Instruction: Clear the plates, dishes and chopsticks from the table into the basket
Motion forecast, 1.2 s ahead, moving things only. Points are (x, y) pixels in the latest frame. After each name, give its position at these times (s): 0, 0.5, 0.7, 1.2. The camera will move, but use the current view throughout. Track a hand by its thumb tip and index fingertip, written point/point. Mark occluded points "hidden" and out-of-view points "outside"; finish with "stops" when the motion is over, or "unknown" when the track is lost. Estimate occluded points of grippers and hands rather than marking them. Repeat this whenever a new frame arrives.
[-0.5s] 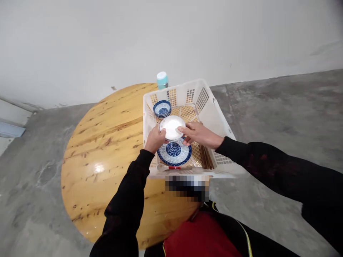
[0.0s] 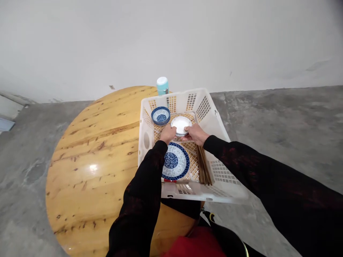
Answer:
stack of small white dishes: (181, 126) (186, 120) stops
right hand: (184, 130)/(182, 128) (186, 124)/(187, 121) stops

